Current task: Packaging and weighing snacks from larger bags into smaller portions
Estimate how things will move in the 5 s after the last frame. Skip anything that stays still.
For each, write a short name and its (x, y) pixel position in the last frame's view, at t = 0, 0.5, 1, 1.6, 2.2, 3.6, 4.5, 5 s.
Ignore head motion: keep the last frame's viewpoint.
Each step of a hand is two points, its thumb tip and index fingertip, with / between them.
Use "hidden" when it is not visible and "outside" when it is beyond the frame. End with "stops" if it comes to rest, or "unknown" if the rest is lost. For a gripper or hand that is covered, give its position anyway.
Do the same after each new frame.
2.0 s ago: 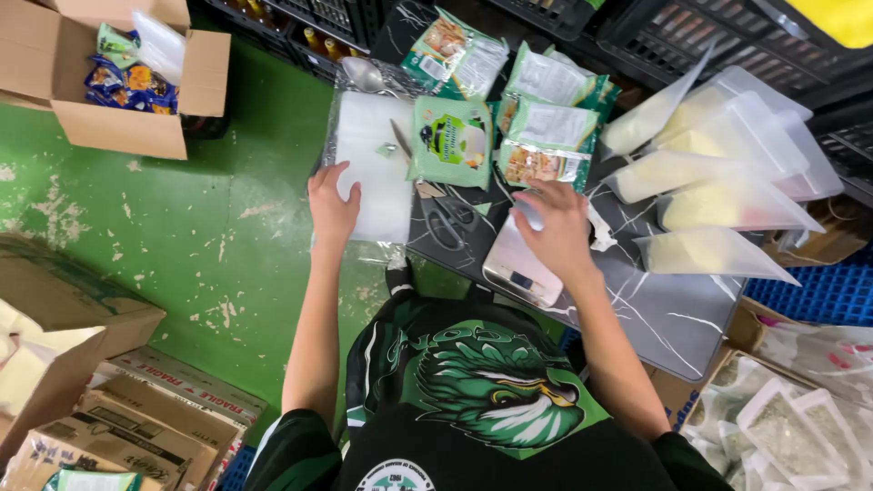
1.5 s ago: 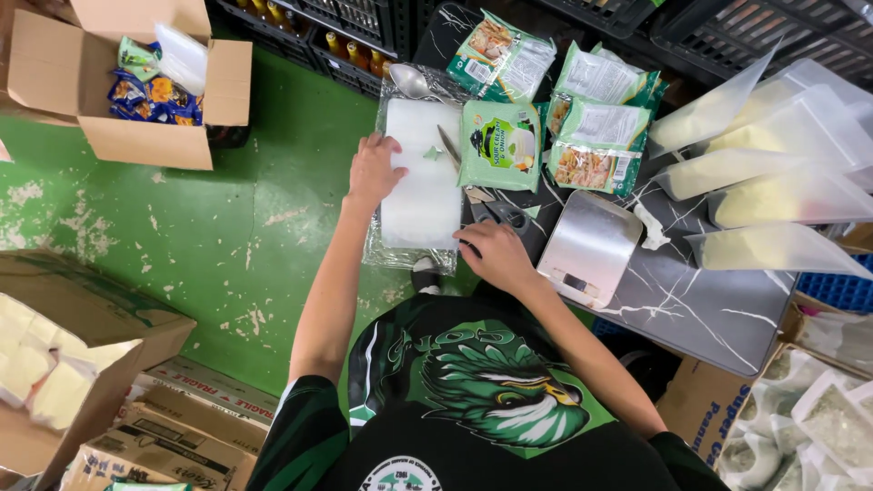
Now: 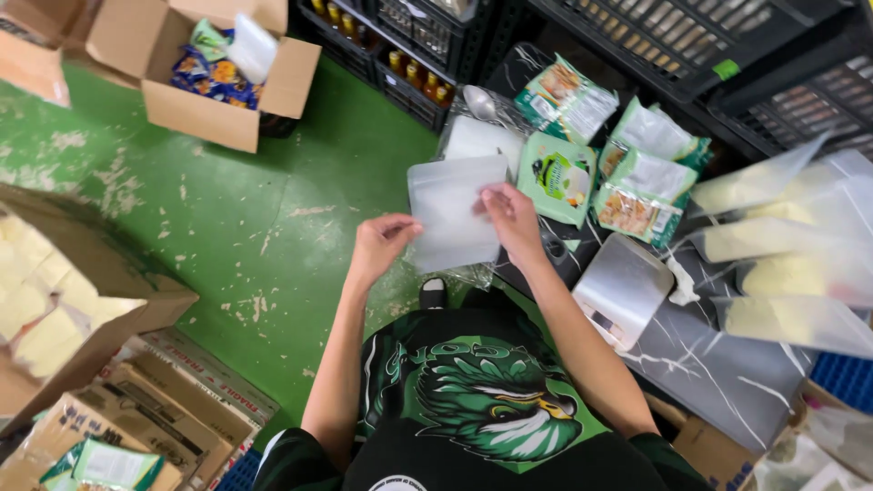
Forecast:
translucent plastic zip pouch: (457, 213) (419, 241) (362, 252) (362, 245) (374, 268) (352, 268) (336, 251) (356, 250)
left hand: (419, 229)/(420, 221) (391, 254)/(393, 245) (418, 263)/(412, 258) (427, 274)/(415, 271) (425, 290)/(412, 284) (406, 284)/(403, 290) (391, 265)/(381, 268) (317, 249)/(286, 242)
right hand: (485, 195)/(479, 189) (424, 205)/(420, 189) (401, 258)/(392, 250) (394, 275)/(389, 268) (403, 288)/(393, 285) (414, 270)/(402, 271) (378, 270)/(378, 271) (392, 271)/(384, 227)

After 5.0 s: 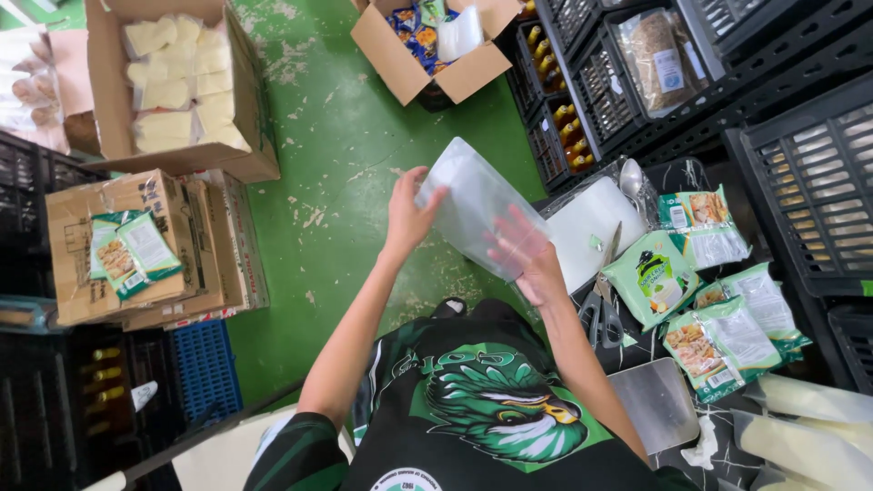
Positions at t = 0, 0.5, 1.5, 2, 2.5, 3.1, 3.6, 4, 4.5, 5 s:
translucent plastic zip pouch: (482, 207) (525, 211) (650, 326) (644, 359) (638, 343) (560, 269) (600, 261) (620, 245) (658, 243) (645, 243)
green sour cream and onion packet: (652, 280) (652, 280) (652, 280) (652, 280) (652, 280) (652, 280) (652, 271) (671, 284) (644, 299) (629, 303)
left hand: (446, 188)/(426, 169) (486, 173)/(481, 155) (630, 263)/(644, 256) (612, 298)/(610, 296) (589, 282)/(593, 275) (599, 252)/(580, 228) (665, 240)/(626, 233) (627, 236)/(664, 234) (619, 245)/(707, 249) (608, 249)/(690, 244)
right hand: (497, 242)/(510, 207) (533, 254)/(553, 227) (642, 353)/(664, 347) (638, 393)/(663, 382) (646, 391)/(658, 379) (658, 337)/(655, 330) (633, 305)/(652, 316) (647, 313)/(644, 307) (675, 314)/(660, 287) (648, 307)/(634, 306)

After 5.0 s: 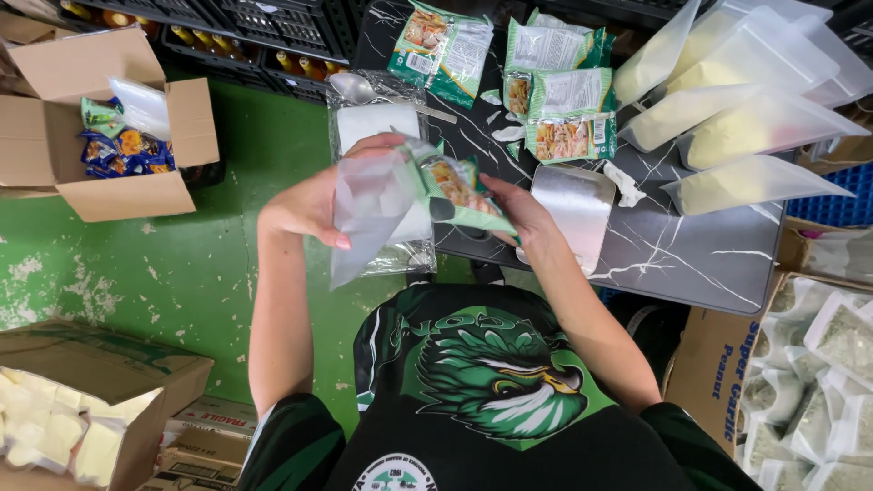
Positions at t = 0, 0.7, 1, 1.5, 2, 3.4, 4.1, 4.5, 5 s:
translucent plastic zip pouch: (372, 207) (450, 197) (465, 200) (487, 148) (484, 156) (473, 166) (474, 156) (478, 150) (445, 118)
green sour cream and onion packet: (460, 194) (541, 115) (525, 117) (498, 75) (459, 92) (449, 112) (481, 101) (483, 104) (550, 105)
left hand: (352, 258)/(405, 152) (470, 246)/(430, 129) (492, 223)/(442, 114) (527, 163)/(452, 92) (518, 169)/(438, 102) (512, 180)/(451, 112) (506, 173)/(440, 97) (509, 166)/(443, 91) (502, 150)/(450, 54)
right hand: (475, 176)/(468, 186) (605, 84)/(607, 51) (580, 89)/(588, 52) (531, 58)/(567, 83) (503, 104)/(497, 80) (496, 145)/(491, 122) (507, 147)/(538, 154) (527, 134)/(552, 153) (540, 126)/(559, 132)

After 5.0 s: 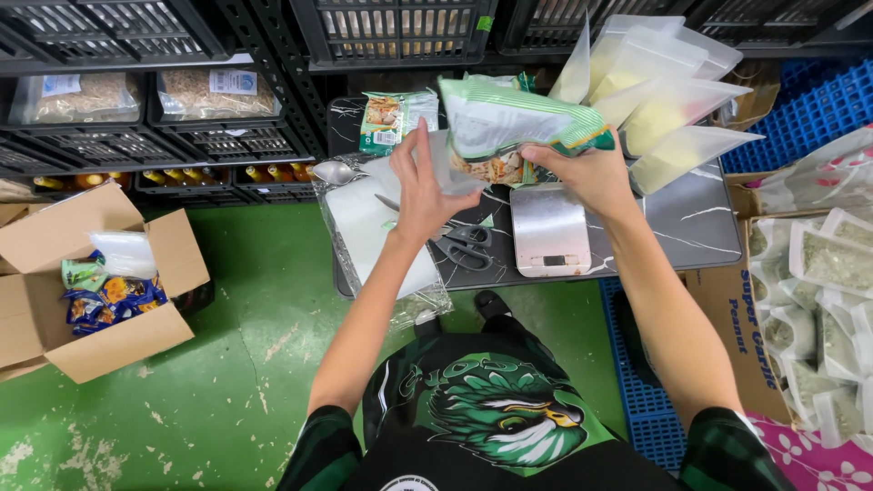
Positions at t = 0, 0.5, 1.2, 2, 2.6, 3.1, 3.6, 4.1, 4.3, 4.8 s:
translucent plastic zip pouch: (430, 170) (423, 159) (463, 180) (455, 180) (558, 170) (621, 186) (662, 193) (673, 168) (672, 175) (668, 173)
green sour cream and onion packet: (518, 130) (519, 103) (449, 88) (465, 109) (632, 119) (808, 130) outside (846, 137) (836, 136) (786, 124)
left hand: (482, 184)/(423, 120) (473, 176)/(414, 108) (493, 189)/(443, 144) (484, 191)/(414, 127) (591, 220)/(553, 98) (683, 235)/(613, 127) (712, 221)/(676, 161) (722, 196)/(678, 138) (724, 196)/(680, 134) (709, 155)/(683, 87)
right hand: (512, 150)/(529, 150) (523, 133)/(526, 123) (448, 99)/(464, 23) (492, 109)/(530, 120) (652, 134)/(621, 149) (771, 145)/(739, 126) (844, 178)/(815, 158) (825, 169)/(790, 148) (817, 164)/(775, 145) (776, 157)/(727, 146)

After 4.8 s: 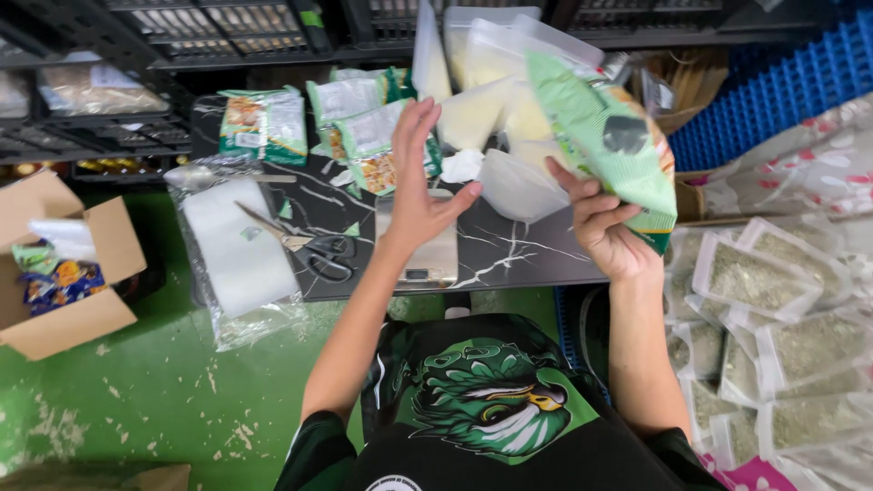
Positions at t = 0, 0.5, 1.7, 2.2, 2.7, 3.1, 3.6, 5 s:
green sour cream and onion packet: (607, 143) (345, 258) (338, 246) (350, 237) (350, 221) (347, 215) (353, 135) (376, 124)
stack of empty green seasoning packets: (368, 127) (368, 127) (368, 127) (368, 127) (368, 127) (368, 127) (368, 127) (380, 86)
left hand: (488, 184)/(440, 109) (312, 275)/(295, 249) (274, 244)/(284, 267) (294, 228)/(296, 248) (296, 221)/(307, 234) (304, 223)/(305, 230) (310, 179)/(318, 155) (365, 106)/(329, 99)
right hand: (597, 180)/(550, 164) (392, 248)/(367, 276) (385, 204)/(380, 224) (398, 191)/(391, 205) (408, 185)/(399, 191) (402, 182)/(394, 186) (438, 157)/(412, 137) (376, 134)/(394, 107)

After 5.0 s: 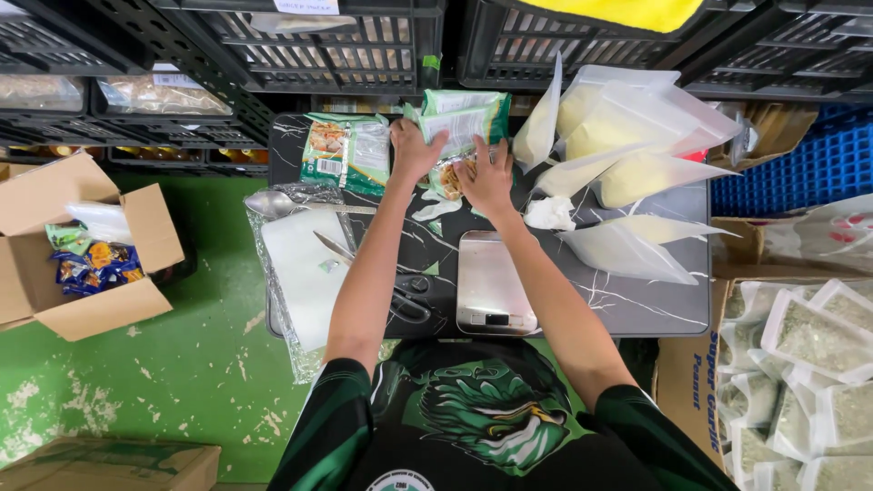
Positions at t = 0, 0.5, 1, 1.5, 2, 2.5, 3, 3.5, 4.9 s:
green sour cream and onion packet: (457, 153) (455, 150) (442, 168) (391, 212) (272, 254) (281, 316) (323, 353) (356, 352) (342, 428)
stack of empty green seasoning packets: (464, 112) (464, 113) (440, 126) (380, 168) (223, 236) (235, 305) (277, 360) (306, 359) (300, 451)
crumpled white tissue: (436, 210) (436, 210) (436, 210) (436, 210) (436, 210) (422, 189) (429, 222) (429, 222) (403, 218)
left hand: (450, 135)/(409, 122) (451, 134)/(411, 132) (427, 162)/(410, 152) (382, 196)/(360, 180) (244, 262)/(230, 261) (251, 326)/(245, 323) (302, 373)/(301, 372) (327, 373)/(326, 372) (326, 458)/(331, 451)
right hand: (456, 163)/(478, 136) (467, 158)/(479, 134) (438, 185)/(493, 125) (405, 183)/(420, 162) (483, 197)/(477, 191) (408, 209)/(421, 179) (391, 230)/(377, 190) (400, 158)/(407, 124) (395, 189)/(399, 188)

